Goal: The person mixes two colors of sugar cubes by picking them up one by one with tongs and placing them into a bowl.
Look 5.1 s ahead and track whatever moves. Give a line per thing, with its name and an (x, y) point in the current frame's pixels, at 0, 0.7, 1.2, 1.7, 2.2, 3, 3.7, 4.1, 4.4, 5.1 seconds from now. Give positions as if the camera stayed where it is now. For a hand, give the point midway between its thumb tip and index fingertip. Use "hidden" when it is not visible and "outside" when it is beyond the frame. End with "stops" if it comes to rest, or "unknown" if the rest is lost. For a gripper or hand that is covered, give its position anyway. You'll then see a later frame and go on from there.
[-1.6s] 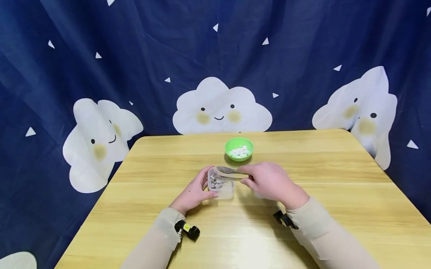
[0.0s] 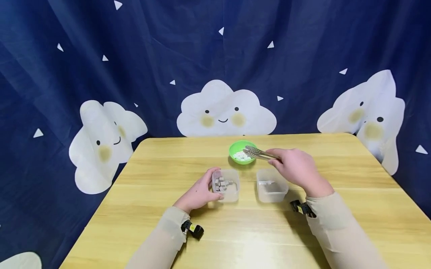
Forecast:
metal tongs: (261, 154) (262, 153) (253, 159) (245, 167) (234, 181) stops
right hand: (266, 158) (266, 157) (261, 163) (250, 171) (239, 183) (237, 186) stops

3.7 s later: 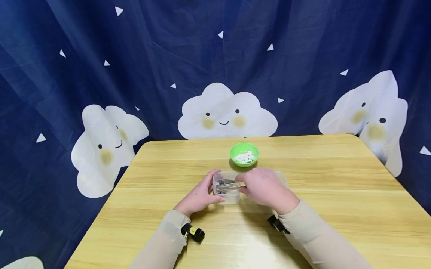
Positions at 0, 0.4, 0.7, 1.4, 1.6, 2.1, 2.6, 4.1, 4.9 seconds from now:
metal tongs: (234, 185) (233, 184) (234, 184) (234, 185) (234, 185) (238, 176) (252, 161) (253, 160) (238, 177)
gray sugar cube: hidden hidden hidden hidden (221, 187) (225, 176) (239, 161) stops
right hand: (238, 190) (237, 189) (237, 189) (238, 190) (238, 189) (243, 178) (257, 164) (257, 163) (242, 181)

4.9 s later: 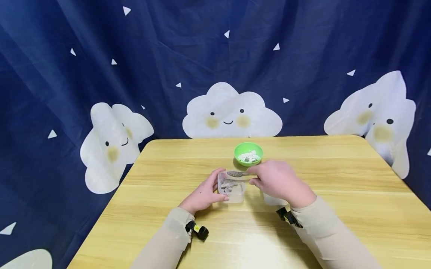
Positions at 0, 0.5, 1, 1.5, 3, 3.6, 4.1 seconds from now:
metal tongs: (242, 176) (238, 179) (238, 180) (238, 179) (260, 156) (267, 151) (268, 151)
gray sugar cube: hidden hidden hidden (226, 180) (246, 156) (253, 150) (254, 150)
right hand: (247, 180) (243, 184) (241, 183) (242, 185) (264, 159) (271, 155) (271, 155)

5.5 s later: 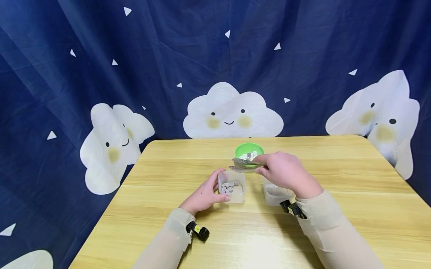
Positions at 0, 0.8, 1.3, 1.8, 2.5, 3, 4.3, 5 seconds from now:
metal tongs: (250, 166) (242, 178) (239, 183) (240, 183) (238, 185) (245, 173) (241, 179) (239, 181)
right hand: (253, 167) (245, 183) (244, 188) (245, 187) (245, 189) (251, 176) (247, 184) (245, 186)

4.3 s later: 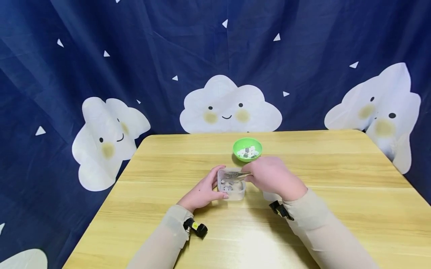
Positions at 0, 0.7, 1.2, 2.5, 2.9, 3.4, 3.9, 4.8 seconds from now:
metal tongs: (239, 176) (237, 178) (238, 176) (264, 147) (263, 149) (248, 166) (237, 182) (236, 179)
gray sugar cube: hidden hidden (227, 179) (251, 147) (250, 151) (252, 154) stops
right hand: (245, 181) (243, 183) (243, 181) (267, 150) (266, 152) (255, 168) (243, 188) (244, 183)

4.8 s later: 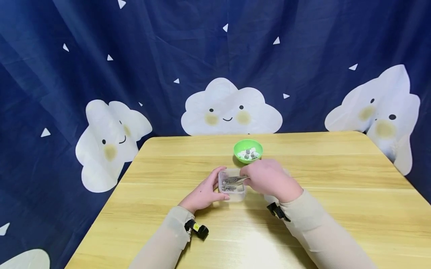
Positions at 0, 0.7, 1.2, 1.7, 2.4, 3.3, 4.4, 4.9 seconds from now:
metal tongs: (237, 180) (240, 175) (251, 160) (265, 150) (255, 156) (238, 183) (239, 176) (243, 174)
gray sugar cube: (226, 183) (228, 179) (237, 165) (251, 153) hidden hidden hidden hidden
right hand: (245, 184) (246, 178) (257, 162) (270, 152) (261, 159) (244, 188) (244, 180) (246, 177)

